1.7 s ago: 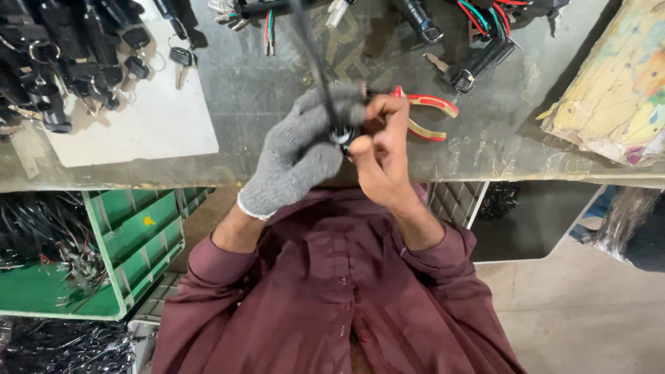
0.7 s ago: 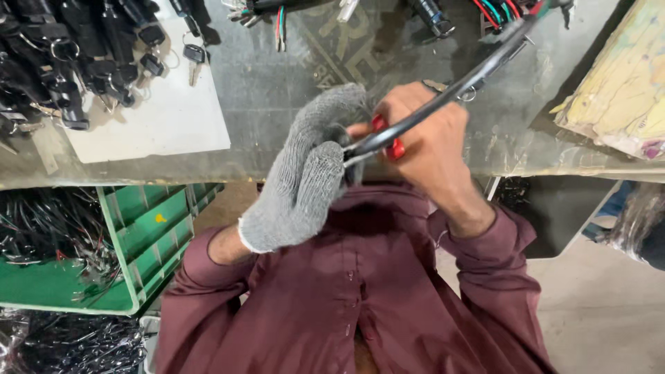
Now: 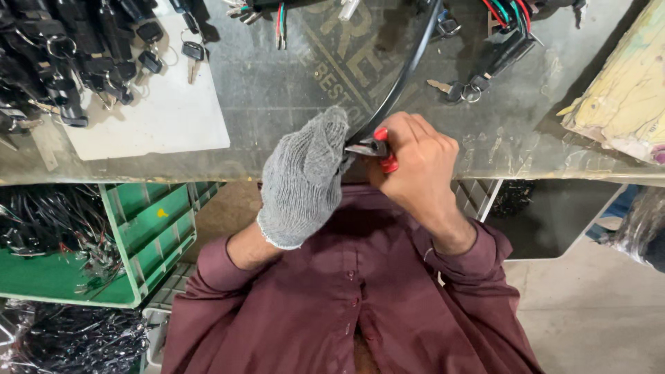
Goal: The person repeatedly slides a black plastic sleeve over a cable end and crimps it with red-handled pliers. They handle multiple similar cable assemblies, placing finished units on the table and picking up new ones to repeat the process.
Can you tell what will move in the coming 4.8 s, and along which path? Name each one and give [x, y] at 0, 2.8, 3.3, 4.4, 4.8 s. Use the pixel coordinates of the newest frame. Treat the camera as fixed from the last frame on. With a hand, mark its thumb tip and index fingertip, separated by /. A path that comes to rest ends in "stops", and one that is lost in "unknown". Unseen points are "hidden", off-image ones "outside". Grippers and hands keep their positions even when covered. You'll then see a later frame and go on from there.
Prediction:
red-handled pliers: [380, 151] [395, 87] stops
ignition switch with black cable: hidden hidden [379, 185] [422, 191] [309, 113]
left hand: [336, 161]/[337, 118] [396, 115]/[365, 45] [376, 144]/[398, 131] [390, 204]/[392, 182] [345, 135]/[349, 115]
right hand: [375, 151]/[386, 134] outside [375, 208]/[352, 197] outside [362, 147]/[357, 119]

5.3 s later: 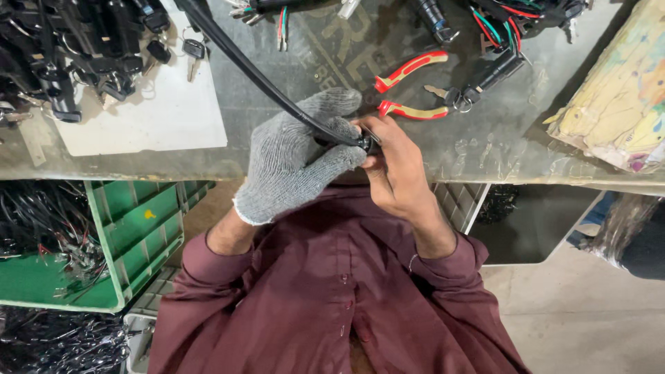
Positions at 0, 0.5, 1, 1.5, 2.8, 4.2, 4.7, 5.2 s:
red-handled pliers: [393, 93] [393, 93] [393, 93] [389, 97] [374, 153] [382, 89] stops
ignition switch with black cable: [317, 125] [368, 116] [338, 136] [299, 74] [373, 121] hidden hidden hidden
left hand: [357, 153]/[347, 125] [370, 162]/[382, 112] [357, 180]/[363, 173] [297, 111]/[305, 85] [333, 163]/[327, 118] [104, 68]/outside [352, 139]/[356, 81] [403, 112]/[369, 38]
right hand: [364, 154]/[364, 123] [371, 150]/[358, 140] [362, 187]/[340, 142] [371, 125]/[395, 66] [363, 154]/[372, 135] [395, 57]/[417, 13] unknown

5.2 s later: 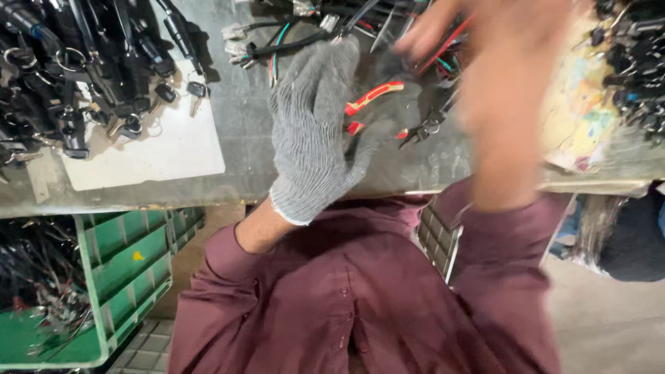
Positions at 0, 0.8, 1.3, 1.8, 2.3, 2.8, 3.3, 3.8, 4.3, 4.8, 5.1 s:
red-handled pliers: [361, 114] [361, 114] [361, 114] [361, 114] [361, 114] [361, 114] [361, 114] [361, 114] [361, 114] [403, 125] [356, 157]
ignition switch with black cable: hidden [346, 160] [432, 196] [326, 118] [289, 145] [308, 135] [340, 123] [308, 184] [309, 98] [351, 136] [363, 146]
left hand: [379, 128]/[346, 71] [315, 145]/[344, 138] [413, 221]/[419, 217] [330, 150]/[344, 133] [334, 156]/[326, 133] [348, 150]/[324, 119] [342, 163]/[332, 117] [341, 212]/[351, 186] [309, 140]/[313, 107] [318, 172]/[330, 151] [321, 172]/[317, 131]

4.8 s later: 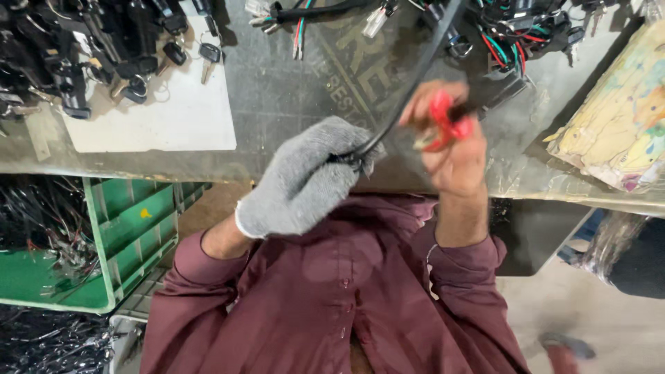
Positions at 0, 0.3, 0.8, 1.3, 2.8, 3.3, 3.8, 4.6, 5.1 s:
red-handled pliers: [443, 123] [382, 151] [374, 152] [385, 159] [382, 159] [421, 110] stops
ignition switch with black cable: [382, 133] [393, 143] [371, 130] [383, 139] [393, 131] hidden hidden hidden hidden
ignition switch with black cable: hidden hidden hidden hidden hidden hidden [435, 34] [363, 125] [452, 251]
left hand: [339, 169]/[356, 147] [342, 169]/[343, 118] [349, 175]/[338, 117] [359, 179]/[348, 118] [348, 171]/[348, 121] [239, 91]/[184, 37] [384, 119]/[365, 53] [341, 110]/[341, 97] [443, 265]/[450, 254]
right hand: [433, 135]/[411, 114] [354, 138]/[380, 130] [362, 154]/[373, 130] [372, 155]/[387, 137] [366, 156]/[382, 137] unknown

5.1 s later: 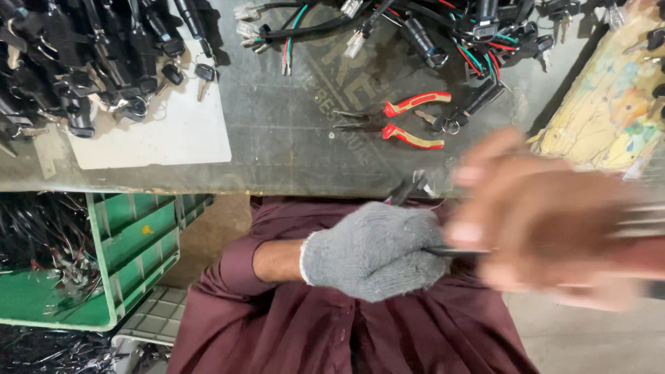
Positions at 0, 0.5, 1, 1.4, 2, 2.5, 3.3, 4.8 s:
red-handled pliers: [395, 121] [395, 121] [395, 121] [395, 121] [395, 121] [395, 121] [418, 122] [368, 159]
ignition switch with black cable: [436, 249] [349, 110] [301, 155] [322, 137] [348, 129] [315, 196] [339, 121] [358, 136]
left hand: [432, 266]/[440, 255] [330, 143]/[342, 115] [345, 171]/[336, 146] [356, 161]/[339, 125] [361, 161]/[371, 130] [354, 212]/[362, 190] [325, 155]/[339, 142] [335, 174]/[328, 133]
right hand: [491, 296]/[478, 293] [385, 130]/[394, 116] [362, 159]/[362, 133] [359, 169]/[366, 137] [369, 161]/[354, 153] [365, 213]/[338, 198] [396, 122]/[417, 99] [359, 157]/[379, 153]

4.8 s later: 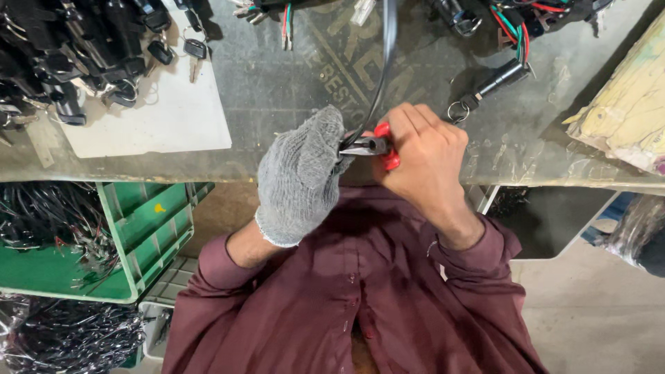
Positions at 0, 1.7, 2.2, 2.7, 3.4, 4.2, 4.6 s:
red-handled pliers: [380, 146] [409, 88] stops
ignition switch with black cable: hidden hidden hidden [426, 86] [371, 144] [341, 106] [309, 143]
left hand: [344, 159]/[335, 115] [337, 135]/[327, 74] [411, 89]/outside [385, 149]/[397, 99] [372, 183]/[382, 168] [340, 139]/[353, 119] [354, 151]/[346, 114]

